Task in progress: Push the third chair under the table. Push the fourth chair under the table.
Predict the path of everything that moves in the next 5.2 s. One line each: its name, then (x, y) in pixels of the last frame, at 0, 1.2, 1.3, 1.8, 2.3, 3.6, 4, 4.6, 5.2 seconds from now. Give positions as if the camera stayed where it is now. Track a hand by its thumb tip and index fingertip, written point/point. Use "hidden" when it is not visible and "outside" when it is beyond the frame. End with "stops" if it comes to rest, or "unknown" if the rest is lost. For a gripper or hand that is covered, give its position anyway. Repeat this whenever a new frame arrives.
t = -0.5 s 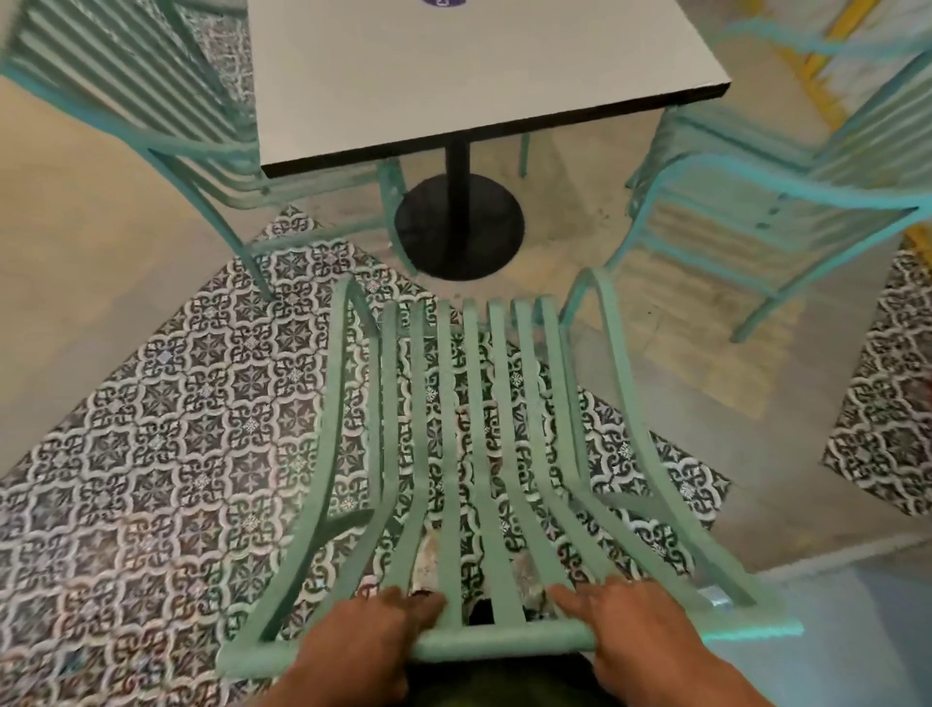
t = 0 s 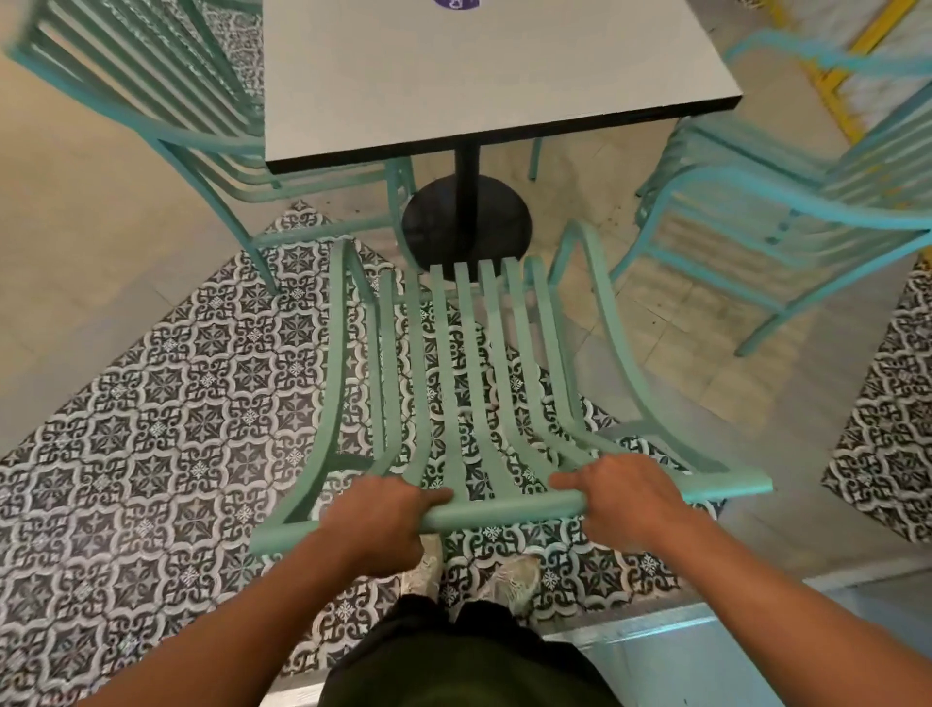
mint green slatted armchair: (478, 415) (465, 299) (465, 294) (580, 277) stops
turquoise slatted armchair: (794, 211) (794, 211) (794, 211) (794, 211) (794, 211) (794, 211) (794, 211) (794, 211) (810, 200)
left hand: (418, 518)/(463, 479) (420, 357)/(438, 348) (419, 352)/(439, 342) (511, 423)/(533, 332) (804, 548)/(791, 487) outside outside outside outside
right hand: (581, 504)/(536, 469) (565, 335)/(552, 327) (565, 330)/(552, 322) (620, 391)/(640, 322) (824, 562)/(862, 561) outside outside outside outside

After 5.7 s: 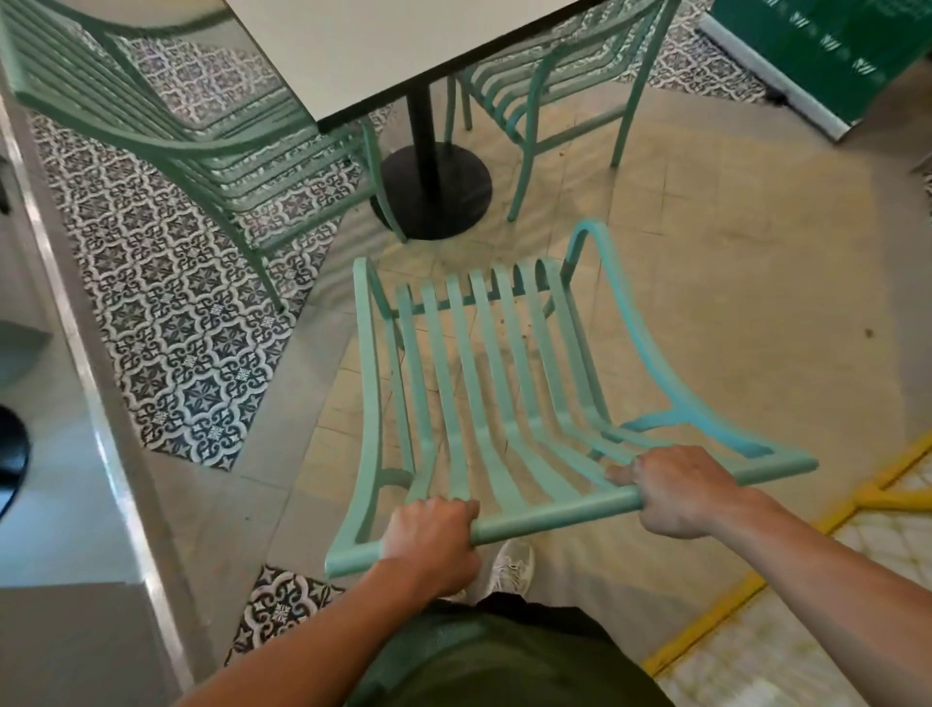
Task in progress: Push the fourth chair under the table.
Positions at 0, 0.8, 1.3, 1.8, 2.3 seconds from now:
turquoise slatted armchair: (507, 423) (500, 297) (488, 251) (480, 234) (480, 218)
left hand: (463, 537)/(476, 518) (505, 334)/(512, 326) (507, 274)/(514, 272) (507, 244)/(508, 237) (501, 224)/(502, 219)
right hand: (652, 500)/(603, 472) (641, 286)/(628, 288) (628, 224)/(625, 218) (617, 196)/(616, 192) (610, 174)/(608, 168)

